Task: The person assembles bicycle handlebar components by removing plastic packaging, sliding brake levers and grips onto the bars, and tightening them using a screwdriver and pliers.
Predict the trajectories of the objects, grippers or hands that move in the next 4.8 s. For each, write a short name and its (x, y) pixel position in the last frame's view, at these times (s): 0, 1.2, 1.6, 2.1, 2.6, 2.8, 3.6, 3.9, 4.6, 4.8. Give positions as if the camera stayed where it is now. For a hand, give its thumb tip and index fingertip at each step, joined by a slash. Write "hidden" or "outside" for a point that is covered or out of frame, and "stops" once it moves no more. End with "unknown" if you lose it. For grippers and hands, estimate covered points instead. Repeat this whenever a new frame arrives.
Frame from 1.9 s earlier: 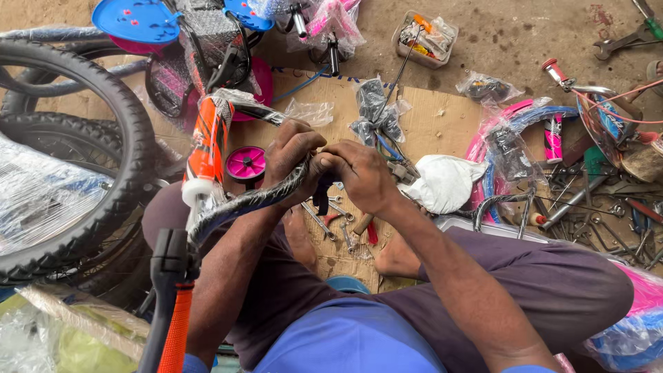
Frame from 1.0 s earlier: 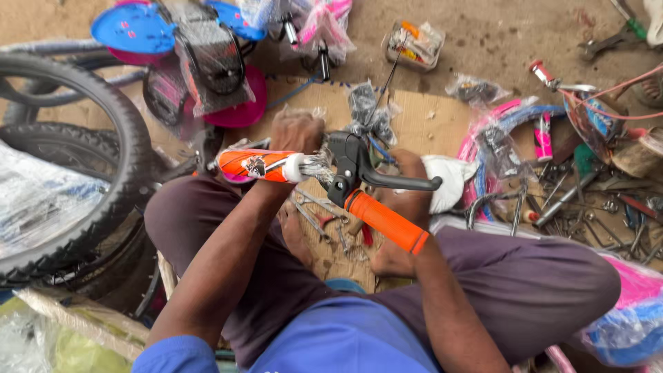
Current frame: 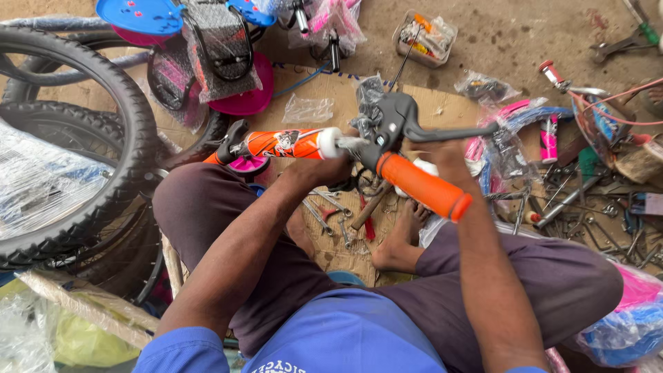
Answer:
handlebar with orange grips and pad: (300, 144) (318, 102) outside (94, 26) (134, 42) stops
black plastic-wrapped handlebar: (508, 205) (508, 205) (508, 205) (508, 205) (501, 212) (498, 214) (488, 224) (480, 228) (471, 186) (468, 176)
left hand: (354, 167)/(351, 166) (355, 152)/(354, 139) (182, 51)/(171, 65) unknown
right hand: (425, 129)/(420, 134) (425, 203)/(427, 179) (579, 178)/(585, 176) (523, 168)/(532, 153) (485, 195)/(497, 183) (477, 227)/(489, 217) (489, 274)/(508, 269) (466, 274)/(476, 275) (495, 277)/(501, 265) (502, 265)/(512, 254)

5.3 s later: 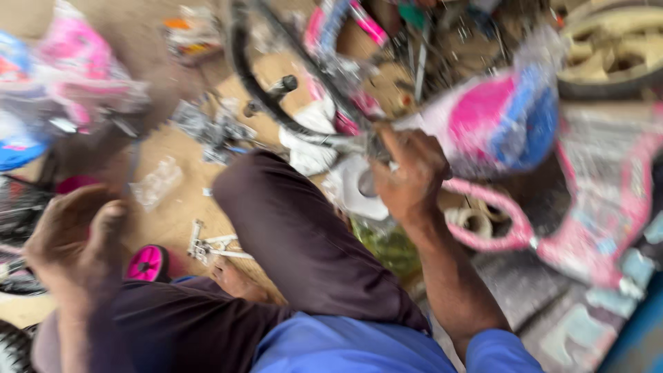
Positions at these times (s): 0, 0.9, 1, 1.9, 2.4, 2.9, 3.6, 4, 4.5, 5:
black plastic-wrapped handlebar: (280, 88) (224, 307) (242, 317) (261, 303) (269, 312) (267, 312) (284, 292) (275, 291) (271, 296) (257, 308)
left hand: (117, 200)/(102, 197) (197, 342)/(192, 313) (233, 332)/(227, 306) (246, 271)/(245, 264) (243, 264)/(235, 249) (243, 268)/(237, 260) (248, 268)/(239, 258) (247, 268)/(238, 262) (241, 276)/(235, 258) (224, 273)/(220, 262)
right hand: (369, 152)/(377, 128) (315, 198)/(308, 195) (323, 189)/(309, 186) (245, 206)/(229, 190) (301, 238)/(295, 236) (246, 204)/(229, 202) (269, 229)/(250, 215) (244, 224)/(232, 223) (283, 234)/(278, 237) (221, 246)/(211, 227)

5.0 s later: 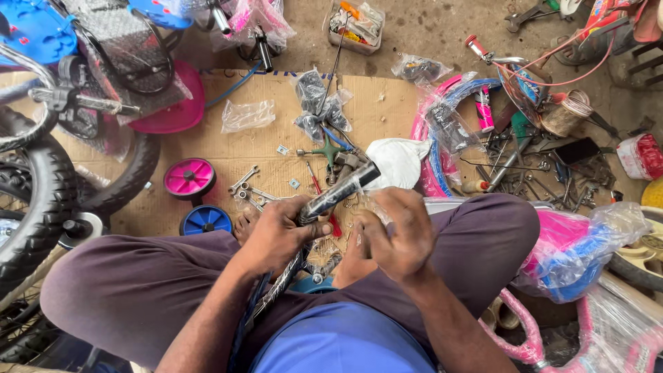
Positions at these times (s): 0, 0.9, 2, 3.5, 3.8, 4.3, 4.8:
black plastic-wrapped handlebar: (282, 271) (302, 256) (290, 272) (291, 278) (285, 297) (293, 298) (312, 281)
left hand: (330, 229)/(324, 217) (340, 221)/(333, 206) (334, 227)/(326, 213) (306, 212)/(302, 200) (267, 201)/(277, 188) (346, 224)/(350, 213) (385, 191)/(378, 172)
right hand: (362, 209)/(380, 191) (314, 292)/(306, 272) (369, 193)/(361, 187) (349, 186)/(344, 172) (316, 254)/(310, 206) (331, 285)/(327, 260) (323, 253)/(321, 251)

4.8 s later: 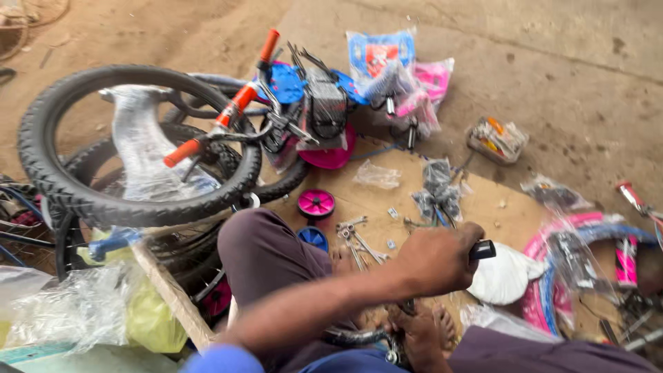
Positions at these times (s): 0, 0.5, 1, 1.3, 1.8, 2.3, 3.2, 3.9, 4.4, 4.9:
black plastic-wrapped handlebar: (378, 321) (374, 309) (395, 290) (418, 303) (409, 305) (392, 300) (346, 245) stops
wooden-handled hammer: (453, 260) (453, 260) (453, 260) (453, 260) (453, 260) (453, 260) (414, 279) (429, 216) stops
left hand: (481, 266)/(480, 250) (446, 270)/(449, 284) (500, 359)/(499, 324) outside/(498, 345) outside/(497, 366) outside/(477, 369) (413, 249)/(400, 239) (411, 246)/(398, 240) (410, 247)/(398, 241) (410, 245)/(401, 234)
right hand: (393, 311)/(391, 309) (406, 297)/(401, 289) (528, 368)/(529, 339) outside outside outside (431, 277)/(430, 280) (431, 258)/(432, 249) (426, 264)/(440, 263) (389, 255)/(389, 255)

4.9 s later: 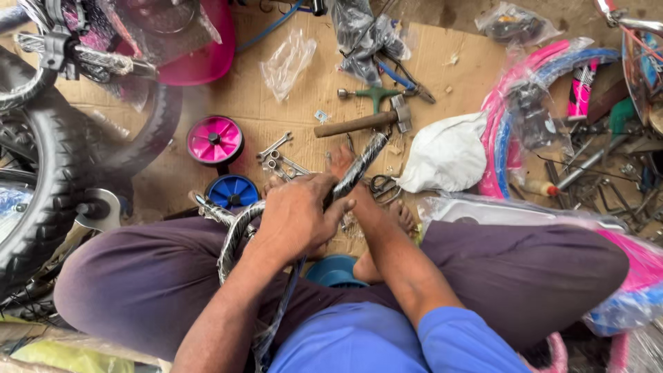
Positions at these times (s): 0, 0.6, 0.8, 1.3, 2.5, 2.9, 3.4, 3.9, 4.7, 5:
black plastic-wrapped handlebar: (264, 238) (271, 237) (274, 236) (296, 261) (300, 255) (300, 250) (295, 245) (297, 245) (311, 244) (325, 280)
small metal blade: hidden (374, 174) (370, 174) (427, 148) hidden hidden hidden hidden hidden hidden
left hand: (350, 200)/(335, 183) (354, 198)/(341, 183) (354, 200)/(342, 182) (362, 213)/(355, 190) (361, 202)/(356, 175) (358, 197)/(353, 173) (358, 195)/(355, 171) (357, 196)/(355, 173) (357, 215)/(350, 218) (400, 263)/(390, 259)
right hand: (331, 160)/(332, 160) (377, 183)/(378, 170) (370, 180)/(371, 166) (432, 149)/(427, 140) (387, 173)/(380, 160) (411, 128)/(404, 130) (419, 151)/(407, 149) (401, 155)/(405, 155) (412, 178)/(398, 170) (442, 189)/(418, 195)

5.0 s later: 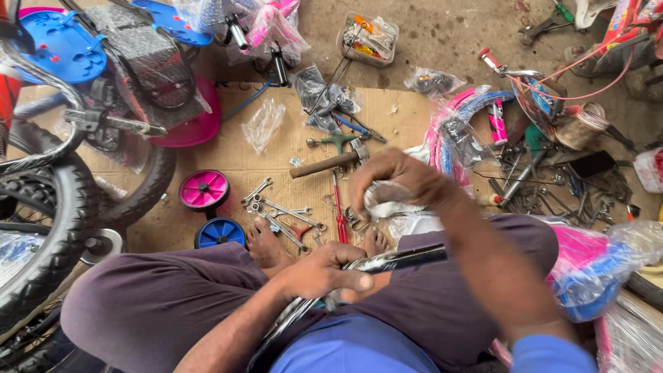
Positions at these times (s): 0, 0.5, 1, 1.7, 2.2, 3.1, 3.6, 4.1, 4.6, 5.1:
black plastic-wrapped handlebar: (300, 306) (294, 298) (293, 300) (281, 295) (281, 289) (286, 298) hidden hidden hidden (326, 357)
clear bag of black brake levers: (330, 106) (330, 106) (330, 106) (330, 106) (330, 106) (330, 106) (314, 127) (332, 134) (398, 70) (330, 226)
left hand: (363, 278)/(357, 279) (356, 259)/(351, 251) (354, 265)/(346, 254) (341, 262)/(337, 249) (330, 260)/(323, 254) (348, 272)/(351, 222) (303, 226)/(295, 177) (310, 223)/(303, 185) (345, 240)/(343, 207) (331, 214)/(334, 184)
right hand: (375, 201)/(360, 209) (395, 256)/(389, 241) (367, 255)/(362, 240) (355, 249)/(346, 231) (354, 239)/(350, 235) (358, 209)/(362, 195) (343, 133)/(352, 120) (352, 122)/(365, 111) (430, 65)/(427, 70) (360, 199)/(375, 182)

